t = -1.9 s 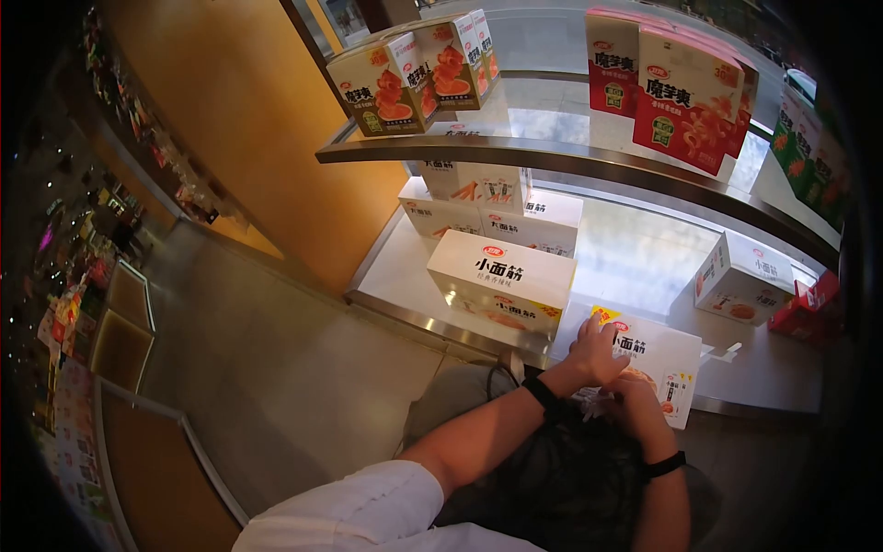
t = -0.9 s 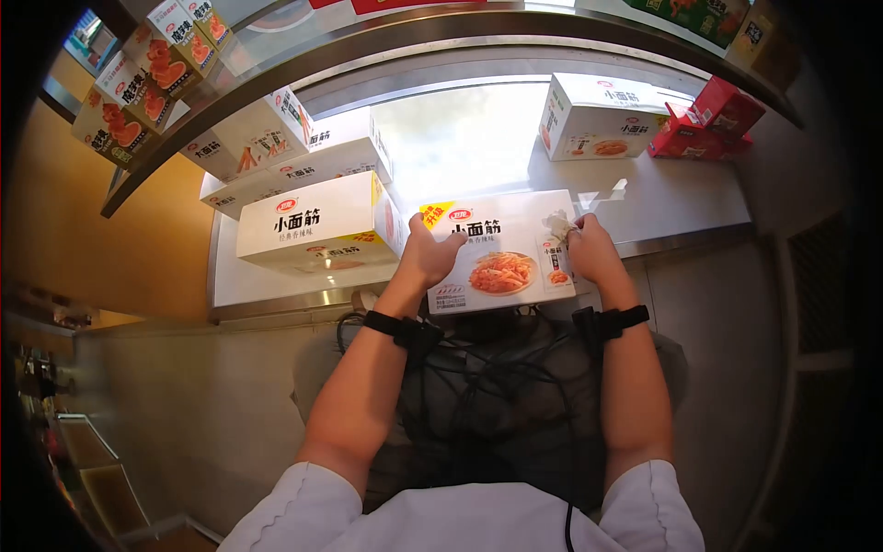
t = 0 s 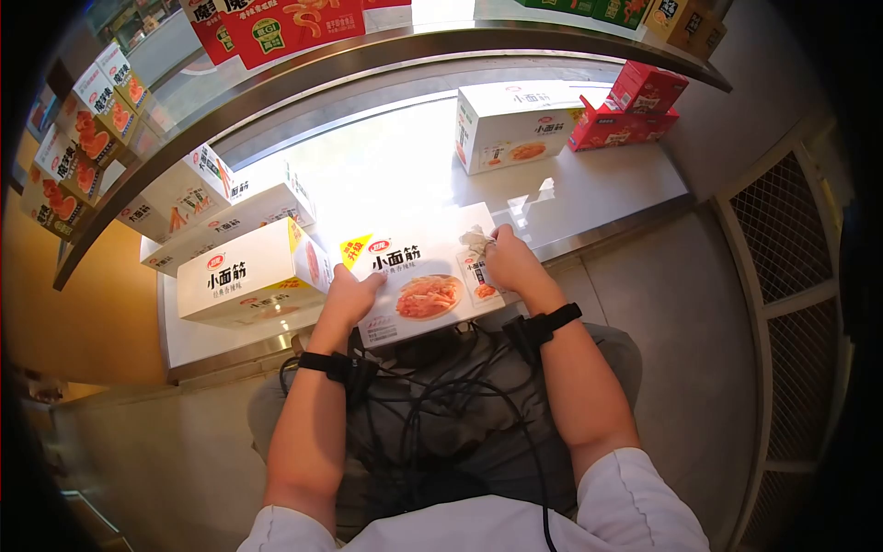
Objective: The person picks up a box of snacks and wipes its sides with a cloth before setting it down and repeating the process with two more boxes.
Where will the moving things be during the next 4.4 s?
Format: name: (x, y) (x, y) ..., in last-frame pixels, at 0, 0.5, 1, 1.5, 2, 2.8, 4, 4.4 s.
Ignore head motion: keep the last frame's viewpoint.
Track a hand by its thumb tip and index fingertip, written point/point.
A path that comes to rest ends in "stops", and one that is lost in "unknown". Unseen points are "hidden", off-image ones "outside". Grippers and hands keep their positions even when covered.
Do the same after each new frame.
white snack box: (425, 273) (416, 257) (409, 230) (415, 243) (406, 243) (385, 245) (380, 252) (430, 231)
crumpled white tissue: (477, 243) (491, 221) (504, 218) (504, 244) (458, 227) (460, 252) (466, 272) (477, 262)
left hand: (381, 273)/(349, 273) (376, 257)/(361, 244) (353, 240)/(338, 242) (366, 243)/(349, 224) (376, 268)/(364, 270) (408, 278)/(397, 277) (410, 261)/(401, 213) (407, 247)/(415, 173)
right hand: (487, 247)/(497, 240) (501, 226)/(508, 224) (506, 219)/(504, 219) (506, 248)/(509, 251) (454, 232)/(454, 234) (474, 256)/(484, 251) (483, 274)/(488, 261) (493, 260)/(499, 249)

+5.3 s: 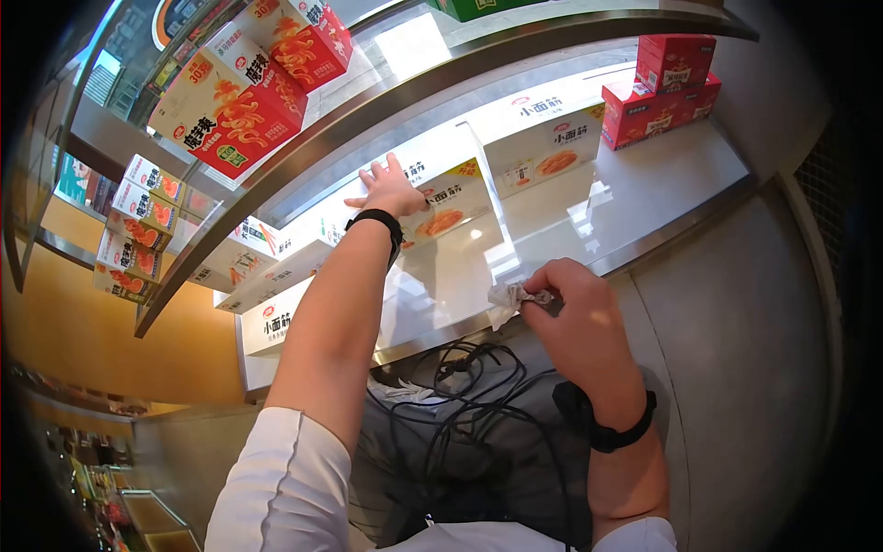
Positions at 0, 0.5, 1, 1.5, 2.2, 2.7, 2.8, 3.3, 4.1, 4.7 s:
white snack box: (542, 134) (542, 134) (542, 134) (541, 132) (546, 141) (574, 209) (547, 231) (453, 280) (444, 273) (427, 284)
crumpled white tissue: (508, 299) (509, 304) (505, 305) (523, 287) (583, 233) (582, 227) (583, 233) (542, 255) (508, 262) (508, 263)
left hand: (429, 210)/(389, 157) (429, 203)/(390, 147) (434, 201)/(394, 145) (531, 181)/(495, 116) (525, 171)/(527, 114) (533, 250)/(555, 194) (511, 283)/(530, 219) (416, 328)/(406, 269) (411, 304)/(371, 266) (380, 467)/(362, 448)
right hand: (531, 302)/(537, 289) (532, 304)/(537, 290) (528, 305)/(532, 291) (545, 290)/(551, 276) (584, 241)/(592, 226) (576, 235)/(580, 215) (576, 240)/(579, 217) (544, 258)/(541, 240) (509, 263)/(516, 253) (511, 262)/(517, 249)

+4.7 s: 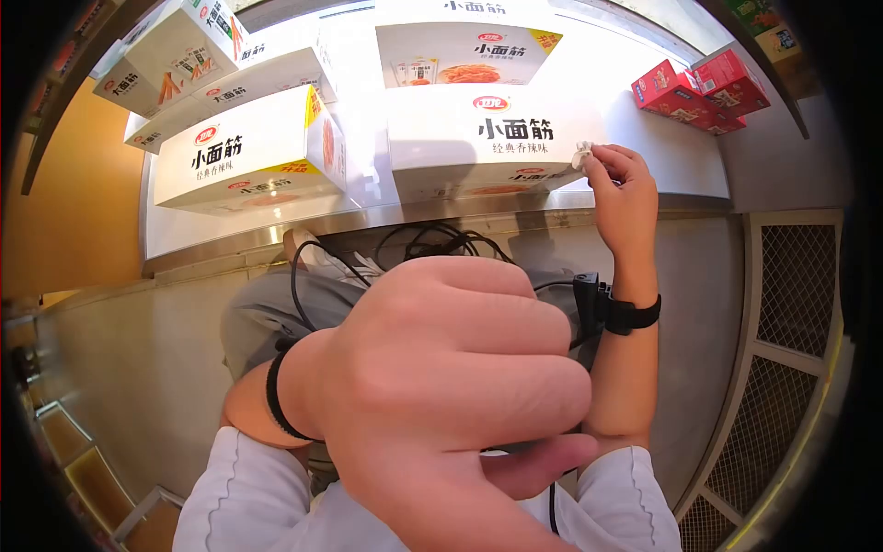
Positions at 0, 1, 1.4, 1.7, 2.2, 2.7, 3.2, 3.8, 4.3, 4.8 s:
crumpled white tissue: (581, 157) (583, 156) (587, 147) (566, 154) stops
left hand: (540, 424)/(517, 398) (440, 146)/(415, 84) (440, 121)/(399, 98) (442, 122)/(395, 99) (498, 174)/(444, 63) (517, 267)/(529, 125) (458, 232)/(451, 131) (468, 259)/(458, 139) (475, 314)/(473, 150) (518, 524)/(586, 471)
right hand: (591, 158)/(593, 148) (587, 161)/(590, 148) (598, 156)/(599, 143) (576, 159)/(577, 149) stops

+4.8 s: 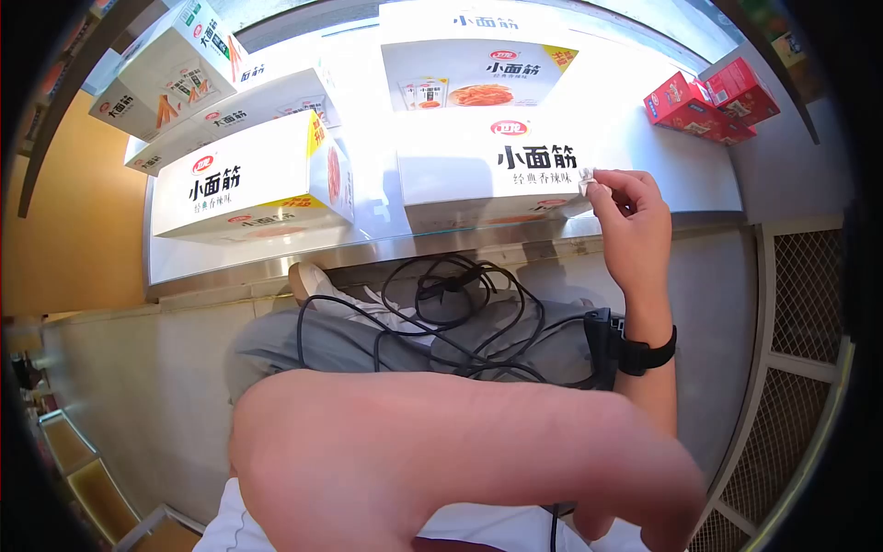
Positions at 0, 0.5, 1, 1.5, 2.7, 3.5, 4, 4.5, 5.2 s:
white snack box: (499, 168) (499, 168) (515, 164) (522, 169) (556, 176) (548, 176) (548, 176) (552, 172) (538, 178)
crumpled white tissue: (586, 181) (587, 181) (607, 179) (588, 193) (601, 190) (649, 177) (641, 171) (487, 196) (636, 153)
left hand: outside outside/(632, 509) (468, 200)/(404, 121) (467, 217)/(408, 114) (490, 257)/(449, 137) (493, 258)/(443, 138) (481, 255)/(444, 136) (479, 253)/(444, 137) (486, 250)/(446, 141)
right hand: (594, 187)/(596, 179) (595, 187)/(597, 178) (614, 184)/(615, 175) (589, 196)/(595, 187) (600, 197)/(604, 189) (657, 179)/(656, 173) (648, 174)/(646, 167) (513, 206)/(503, 190) (640, 167)/(637, 149)

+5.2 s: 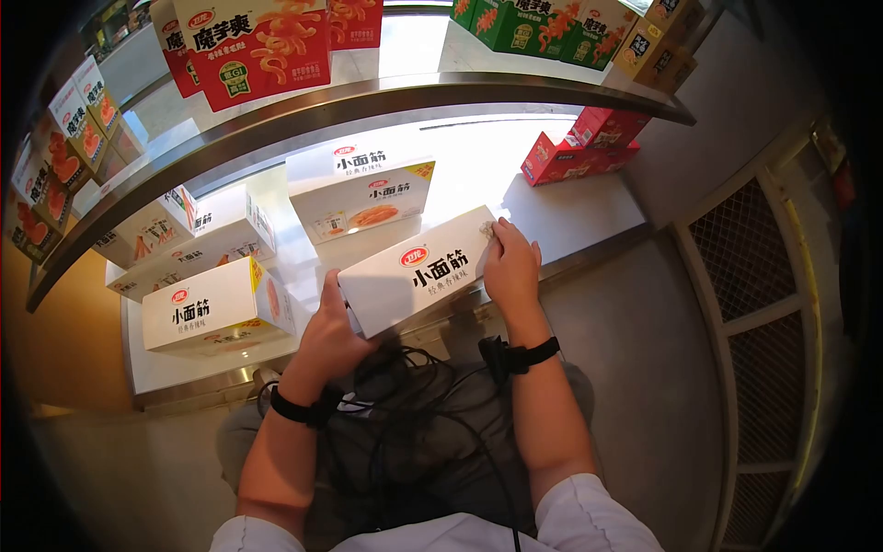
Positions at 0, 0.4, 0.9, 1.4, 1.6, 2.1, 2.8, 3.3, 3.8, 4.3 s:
white snack box: (418, 275) (435, 291) (456, 287) (430, 263) (426, 265) (408, 274) (401, 272) stops
crumpled white tissue: (488, 230) hidden hidden hidden (384, 273) (495, 222) (381, 246) (348, 270) (349, 275) (363, 266)
left hand: (382, 337)/(339, 268) (389, 338)/(353, 269) (407, 342)/(378, 273) (390, 326)/(359, 272) (383, 327)/(357, 265) (369, 313)/(333, 261) (357, 288)/(328, 270) (356, 291)/(330, 267) (356, 292)/(326, 267) (350, 286)/(326, 273)
right hand: (493, 241)/(491, 227) (491, 239)/(494, 220) (381, 310)/(367, 268) (385, 323)/(359, 291) (411, 296)/(392, 271) (498, 238)/(500, 219) (389, 307)/(389, 253) (371, 337)/(356, 280) (371, 330)/(362, 272) (370, 329)/(382, 258)

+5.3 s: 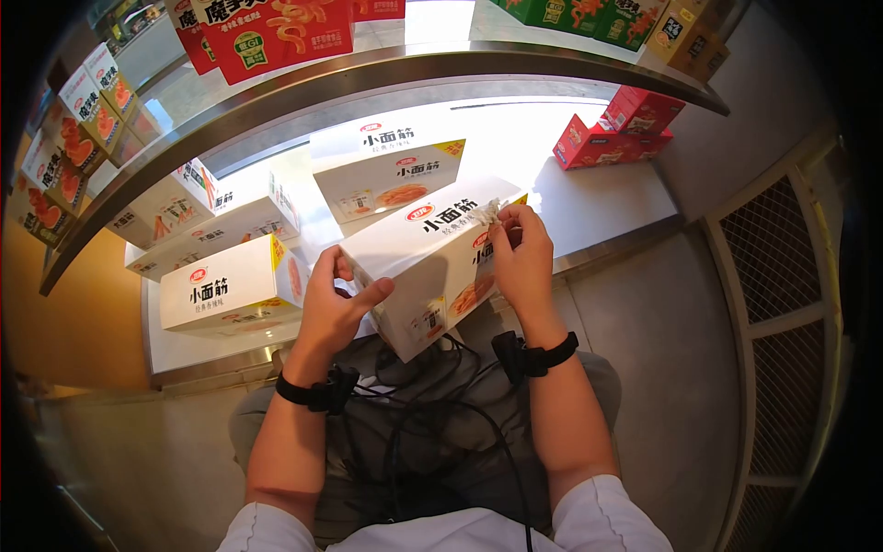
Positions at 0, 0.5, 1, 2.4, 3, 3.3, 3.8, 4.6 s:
white snack box: (435, 262) (433, 264) (423, 254) (423, 260) (416, 266) (416, 253) (418, 263) (410, 270)
crumpled white tissue: (488, 215) (527, 217) (374, 305) (442, 287) (464, 262) (384, 345) (473, 301) (436, 251)
left hand: (392, 284)/(354, 252) (387, 284)/(363, 262) (376, 266)/(352, 257) (359, 257)/(339, 285) (354, 249)/(340, 279) (350, 247)/(339, 275) (340, 245)/(344, 276) (361, 248)/(348, 260)
right hand: (494, 228)/(497, 217) (522, 223)/(529, 220) (394, 312)/(398, 301) (449, 289)/(453, 280) (470, 273)/(477, 267) (407, 345)/(408, 338) (476, 306)/(480, 300) (450, 252)/(443, 236)

